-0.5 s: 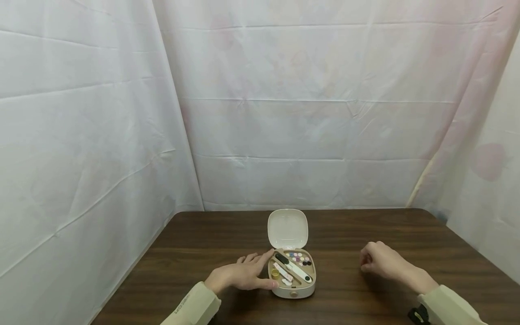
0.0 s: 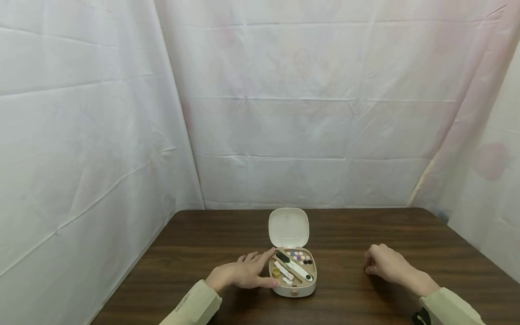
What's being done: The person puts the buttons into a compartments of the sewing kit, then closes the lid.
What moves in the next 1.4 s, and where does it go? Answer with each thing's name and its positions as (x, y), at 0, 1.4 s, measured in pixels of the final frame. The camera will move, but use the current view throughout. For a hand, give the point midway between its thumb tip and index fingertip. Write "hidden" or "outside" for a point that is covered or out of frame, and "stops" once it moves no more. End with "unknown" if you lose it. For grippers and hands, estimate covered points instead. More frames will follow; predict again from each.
right hand: (367, 274) (331, 260)

